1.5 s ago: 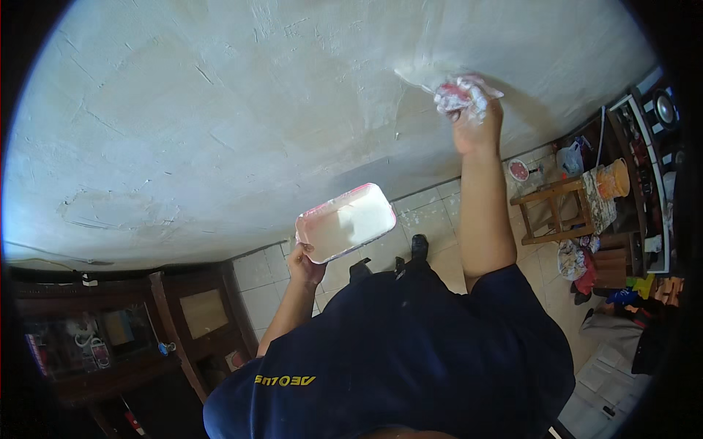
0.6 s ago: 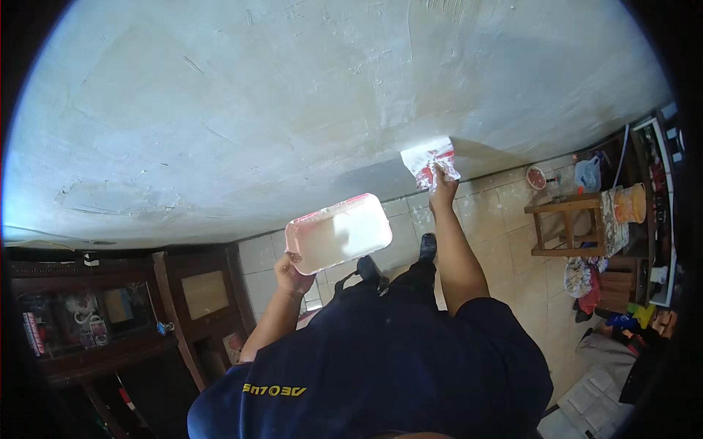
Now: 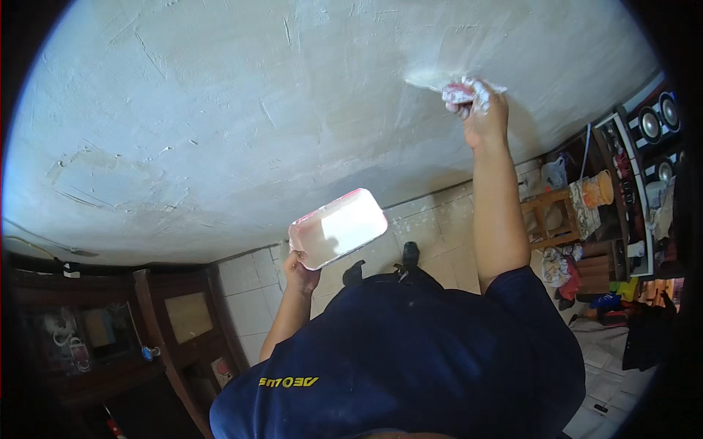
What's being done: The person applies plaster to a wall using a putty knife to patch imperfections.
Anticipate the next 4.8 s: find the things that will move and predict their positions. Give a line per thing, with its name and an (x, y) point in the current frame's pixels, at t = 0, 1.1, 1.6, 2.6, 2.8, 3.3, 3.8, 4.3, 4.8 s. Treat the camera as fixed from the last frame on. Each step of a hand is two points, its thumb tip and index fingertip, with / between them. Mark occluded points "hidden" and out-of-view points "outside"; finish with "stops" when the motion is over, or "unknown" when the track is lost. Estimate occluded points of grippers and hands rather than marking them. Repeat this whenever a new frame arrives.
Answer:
pink plastic plaster tray: (338, 228) (341, 226) (336, 234) (328, 241) (333, 238) (334, 240) (332, 245) (335, 235) (331, 242)
red plaster-covered putty knife: (454, 87) (411, 172) (433, 140) (414, 183) (432, 160) (442, 131) (413, 184) (467, 119) (414, 172)
left hand: (300, 249)/(312, 229) (298, 250)/(311, 228) (295, 258)/(306, 235) (288, 262)/(298, 237) (292, 260)/(302, 234) (294, 263)/(303, 235) (292, 266)/(300, 240) (297, 257)/(305, 231) (293, 265)/(299, 239)
right hand: (469, 80)/(463, 79) (415, 176)/(414, 174) (437, 134)/(433, 136) (417, 184)/(417, 180) (432, 155)/(429, 157) (450, 138)/(448, 132) (411, 182)/(414, 184) (476, 120)/(474, 115) (417, 180)/(415, 169)

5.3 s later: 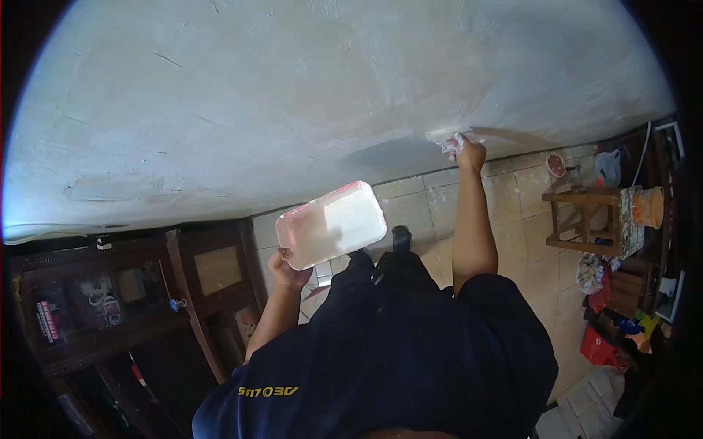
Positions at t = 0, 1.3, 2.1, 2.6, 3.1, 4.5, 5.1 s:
pink plastic plaster tray: (332, 225) (332, 227) (326, 236) (310, 236) (311, 236) (307, 233) (301, 238)
red plaster-covered putty knife: (453, 139) (449, 130) (428, 163) (432, 108) (418, 160) (407, 157) (314, 205)
left hand: (286, 253)/(300, 223) (286, 251)/(300, 223) (279, 260)/(293, 233) (267, 254)/(283, 233) (268, 254)/(285, 234) (264, 252)/(279, 230) (265, 254)/(277, 229)
right hand: (456, 133)/(454, 136) (452, 124)/(448, 127) (431, 161)/(430, 162) (442, 109)/(443, 104) (420, 163)/(422, 160) (413, 153)/(412, 153) (324, 231)/(333, 220)

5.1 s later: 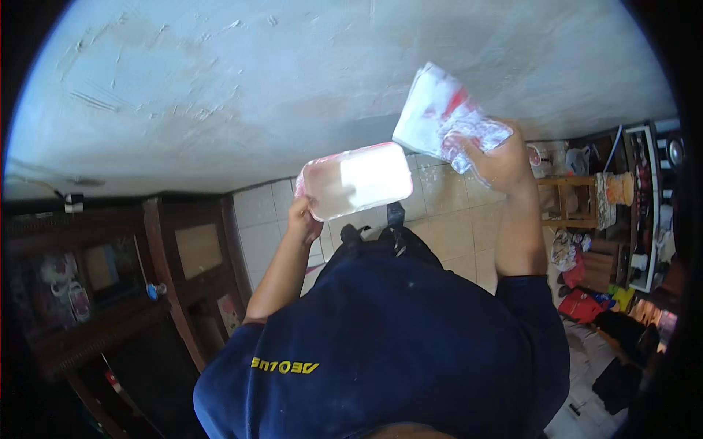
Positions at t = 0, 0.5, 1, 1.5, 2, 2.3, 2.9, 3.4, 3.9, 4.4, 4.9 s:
pink plastic plaster tray: (355, 180) (364, 201) (363, 206) (362, 210) (358, 206) (353, 199) (353, 193) (343, 184) (337, 175) stops
red plaster-covered putty knife: (445, 115) (392, 170) (380, 183) (368, 200) (367, 196) (367, 207) (400, 184) (402, 183) (451, 143) (452, 106) (483, 86)
left hand: (312, 197)/(322, 172) (327, 217)/(341, 183) (328, 220)/(341, 188) (325, 222)/(337, 188) (317, 220)/(330, 191) (313, 213)/(326, 185) (314, 205)/(328, 182) (311, 199)/(322, 175) (296, 192)/(306, 171) (292, 191)/(301, 171) (288, 193)/(299, 172)
right hand: (459, 138)/(458, 133) (380, 187)/(375, 181) (384, 198)/(381, 185) (377, 213)/(375, 200) (376, 195)/(380, 190) (380, 207)/(383, 198) (416, 193)/(411, 187) (419, 194)/(414, 184) (463, 144)/(460, 140) (460, 96)/(453, 99) (494, 95)/(492, 88)

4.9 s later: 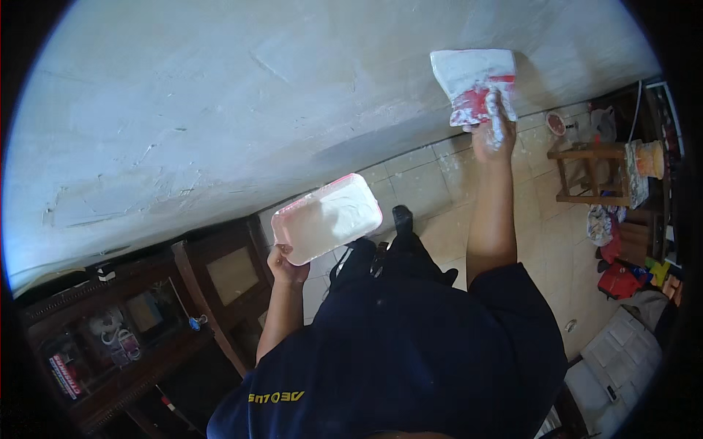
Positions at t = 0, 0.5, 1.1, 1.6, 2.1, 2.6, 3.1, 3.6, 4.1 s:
pink plastic plaster tray: (327, 218) (327, 222) (334, 212) (334, 216) (333, 220) (326, 222) (324, 228) (319, 226) (315, 229)
red plaster-covered putty knife: (476, 85) (441, 135) (475, 85) (427, 130) (433, 113) (447, 82) (425, 134) (456, 87) (485, 62)
left hand: (285, 246)/(293, 219) (283, 249)/(292, 221) (288, 237)/(297, 207) (288, 241)/(298, 213) (288, 247)/(299, 218) (282, 252)/(292, 220) (282, 254)/(292, 225) (276, 255)/(285, 224) (272, 260)/(281, 227)
right hand: (491, 96)/(488, 83) (447, 135)/(445, 131) (495, 98)/(496, 88) (434, 135)/(433, 131) (439, 102)/(438, 106) (459, 100)/(467, 83) (433, 136)/(431, 135) (468, 74)/(464, 79) (502, 72)/(501, 62)

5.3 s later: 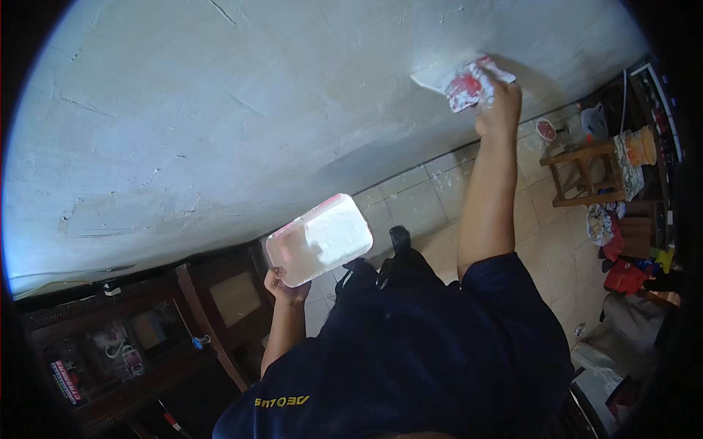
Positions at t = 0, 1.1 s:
red plaster-covered putty knife: (462, 81) (386, 176)
left hand: (280, 269)/(289, 238) (287, 276)/(294, 255)
right hand: (475, 68)/(474, 67) (396, 181)/(394, 169)

